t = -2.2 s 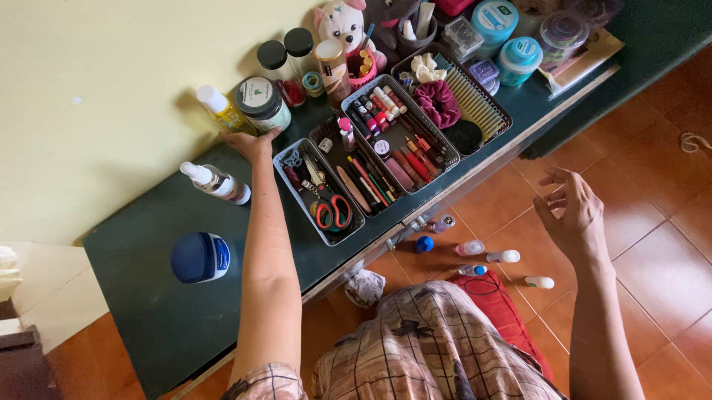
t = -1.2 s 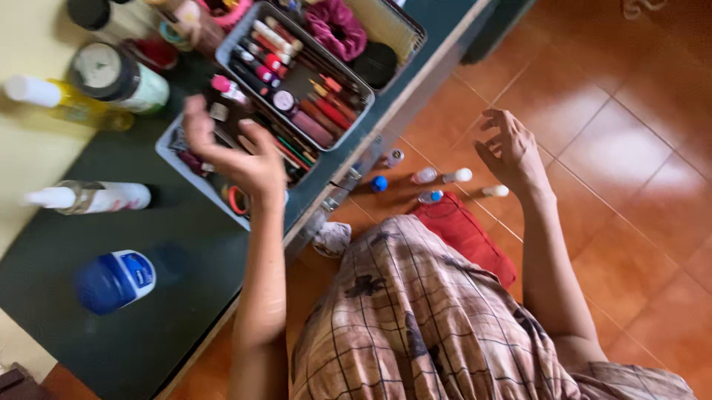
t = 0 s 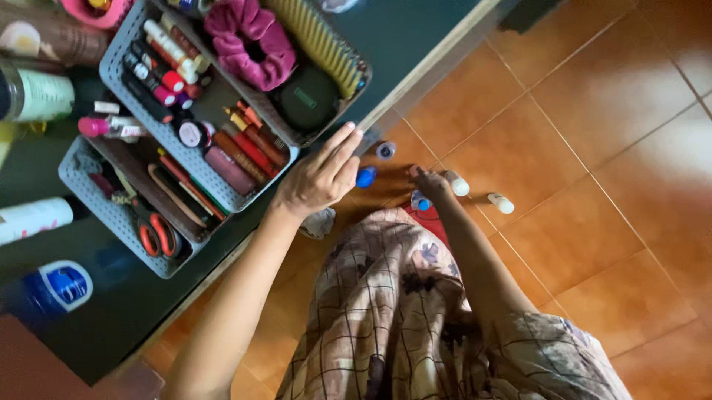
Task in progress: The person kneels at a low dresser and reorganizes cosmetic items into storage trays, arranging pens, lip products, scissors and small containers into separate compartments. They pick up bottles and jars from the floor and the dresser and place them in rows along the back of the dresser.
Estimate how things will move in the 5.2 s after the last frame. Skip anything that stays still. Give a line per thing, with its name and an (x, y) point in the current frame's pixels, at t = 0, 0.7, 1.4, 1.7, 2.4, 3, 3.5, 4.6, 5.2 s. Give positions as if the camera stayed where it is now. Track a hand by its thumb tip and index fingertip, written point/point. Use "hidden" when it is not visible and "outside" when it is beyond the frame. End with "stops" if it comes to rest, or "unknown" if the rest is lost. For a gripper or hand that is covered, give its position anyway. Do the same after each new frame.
pink body mist bottle: (415, 172) (468, 155) outside (29, 43) (36, 36) (30, 52) outside stops
light blue tray with scissors: (128, 208) (128, 208) (170, 160) (170, 161) (179, 162) (174, 166) (171, 165) (172, 147) (166, 144)
left hand: (355, 160)/(350, 152) (356, 153)/(363, 138) (80, 158)/(76, 143) (89, 153)/(86, 144) (104, 158)/(102, 149) (101, 160)/(100, 154) (113, 163)/(81, 140) (108, 142)/(87, 123) (108, 141)/(80, 118)
right hand: (407, 188)/(401, 175) (522, 167)/(537, 97) outside outside (32, 8)/outside outside outside (158, 178)/(157, 170) (226, 179)/(188, 163)

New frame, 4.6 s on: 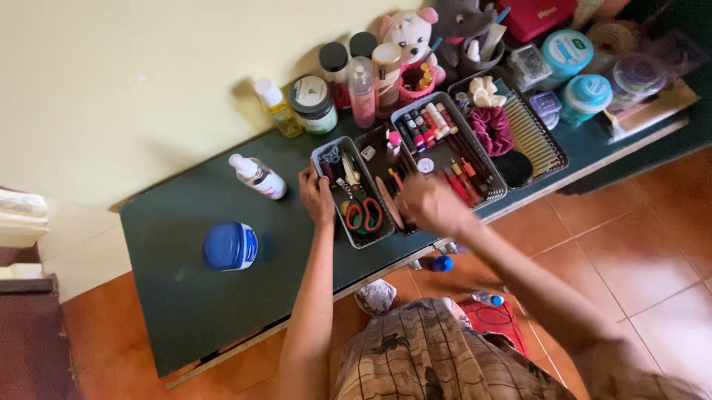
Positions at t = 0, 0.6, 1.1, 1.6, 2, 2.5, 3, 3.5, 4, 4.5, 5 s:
purple body mist bottle: (466, 249) (466, 249) (466, 249) (466, 249) (466, 249) (466, 249) (466, 249) (466, 249) (466, 249) (481, 261) (488, 174)
light blue tray with scissors: (353, 192) (348, 189) (348, 191) (349, 193) (348, 193) (349, 194) (346, 193) (334, 199) (344, 197) (344, 197) (350, 187)
left hand: (323, 174)/(316, 158) (322, 173)/(313, 154) (317, 179)/(311, 156) (319, 178)/(316, 159) (320, 179)/(313, 154) (322, 181)/(312, 154) (321, 180)/(312, 155) (311, 195)/(296, 169) (376, 252)/(349, 226) (334, 232)/(311, 205) (323, 167)/(309, 137)
right hand: (399, 199)/(400, 195) (404, 222)/(386, 202) (406, 222)/(388, 201) (405, 223)/(388, 204) (407, 225)/(388, 207) (437, 202)/(434, 183) (439, 204)/(435, 185) (533, 251)/(530, 248) (475, 266)/(470, 253) (477, 257)/(472, 240) (545, 195)/(542, 151)

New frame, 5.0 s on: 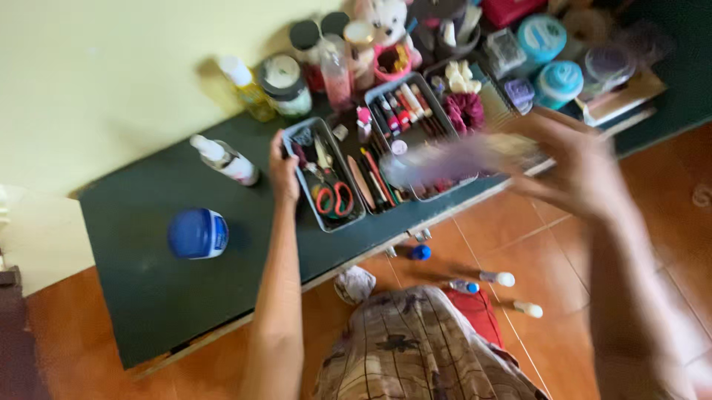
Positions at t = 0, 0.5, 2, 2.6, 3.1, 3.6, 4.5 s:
purple body mist bottle: (456, 159) (317, 87) (315, 103) stops
white bottle with purple and pink label: (497, 278) (497, 278) (497, 278) (497, 278) (497, 278) (503, 281) (544, 217)
light blue tray with scissors: (323, 174) (327, 170) (323, 177) (330, 188) stops
left hand: (295, 153)/(280, 122) (299, 147)/(280, 113) (298, 158)/(285, 127) (278, 167)/(268, 146) (365, 220)/(348, 205) (449, 235)/(457, 221) (486, 242)/(476, 203)
right hand: (511, 179)/(508, 135) (306, 86)/(294, 63) (390, 145)/(382, 120) (534, 273)/(531, 271) (544, 298)/(542, 297) (497, 284)/(487, 265) (534, 223)/(550, 192)

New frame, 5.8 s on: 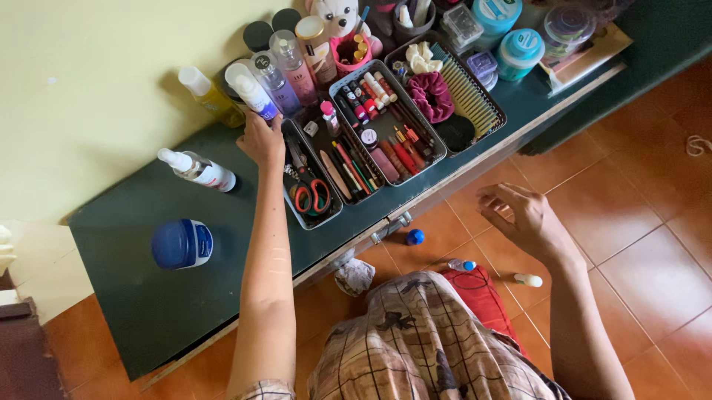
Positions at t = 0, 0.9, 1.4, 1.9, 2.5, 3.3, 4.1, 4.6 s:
white bottle with purple and pink label: (253, 93) (258, 108) stops
clear bottle with blue cap: (462, 266) (462, 266) (465, 270) (484, 243) (360, 217) (254, 245) (252, 202) (196, 124)
white pump spray bottle: (199, 171) (199, 171) (199, 171) (199, 171) (199, 171) (229, 123) (238, 114) (238, 114)
left hand: (281, 112)/(253, 105) (460, 207)/(468, 196) (466, 215)/(479, 185) (472, 218)/(479, 183) (265, 202)/(246, 191) (250, 119)/(217, 105) (275, 205)/(266, 195) (219, 127)/(198, 124)
right hand: (483, 209)/(483, 198) (523, 269)/(524, 261) (468, 272)/(466, 259) (486, 245)/(485, 233) (394, 229)/(388, 202) (262, 254)/(242, 231) (268, 220)/(245, 180) (453, 207)/(457, 183)

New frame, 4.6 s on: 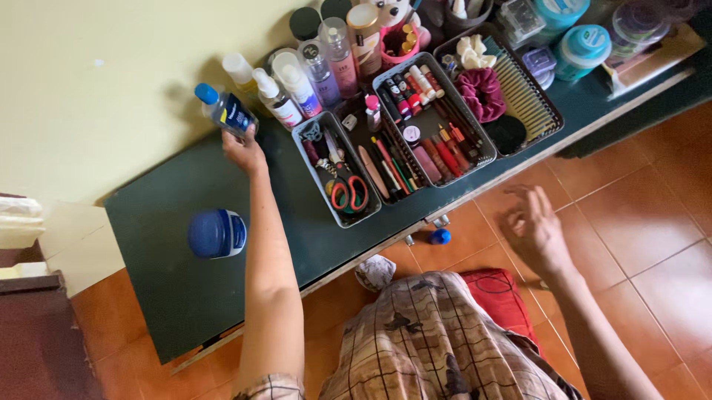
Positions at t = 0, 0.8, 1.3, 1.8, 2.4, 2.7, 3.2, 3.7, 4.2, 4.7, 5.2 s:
clear bottle with blue cap: (227, 111) (235, 101) (232, 94) stops
small pale bottle with green label: (562, 293) (562, 293) (562, 293) (562, 293) (566, 279) (666, 160) outside outside stops
blue coconut oil bottle: (439, 237) (439, 237) (439, 237) (439, 237) (439, 237) (439, 237) (439, 237) (439, 237) (439, 237) (484, 233) (549, 228)
left hand: (251, 115)/(230, 111) (254, 118)/(241, 102) (252, 180)/(226, 158) (486, 209)/(499, 202) (503, 205)/(521, 190) (509, 190)/(528, 177) (518, 180)/(530, 171) (523, 178)/(541, 165) (498, 204)/(520, 188) (484, 216)/(506, 200) (503, 240)/(514, 191)
right hand: (498, 216)/(505, 190) (553, 232)/(568, 210) (594, 281)/(608, 270) (557, 309)/(555, 296) (559, 282)/(568, 264) (663, 177)/(689, 165) outside (616, 122)/(655, 88) (503, 250)/(496, 246) (424, 229)/(425, 224) (566, 229)/(580, 222)

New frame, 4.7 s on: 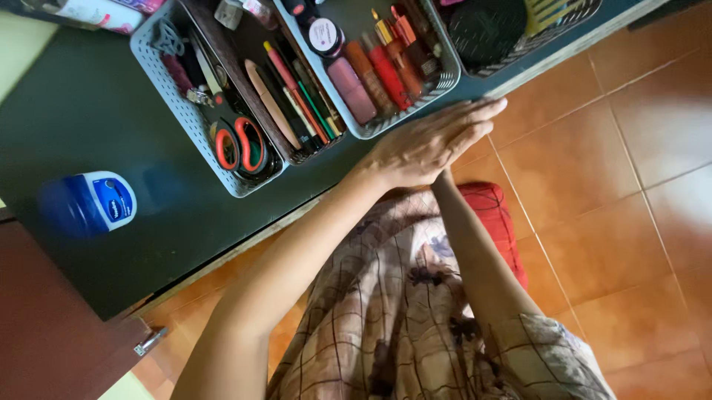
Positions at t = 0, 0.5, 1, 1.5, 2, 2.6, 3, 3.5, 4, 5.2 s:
blue coconut oil bottle: (473, 151) (557, 149) (337, 121) (15, 6) outside outside outside stops
blue Vaseline jar: (89, 204) (89, 204) (89, 204) (89, 204) (89, 204) (89, 204) (79, 178) outside outside outside
left hand: (463, 137)/(495, 116) (481, 176)/(507, 104) (345, 155)/(288, 132) outside outside outside (137, 167)/(44, 152) (53, 47)/outside (36, 54)/outside (144, 60)/(110, 7)
right hand: (396, 143)/(398, 136) (577, 160)/(602, 150) (390, 225)/(401, 103) (444, 150)/(461, 97) (510, 141)/(537, 97) (527, 137)/(555, 95) (518, 114)/(539, 76) (520, 131)/(538, 97) (511, 123)/(529, 90) (493, 136)/(505, 100)

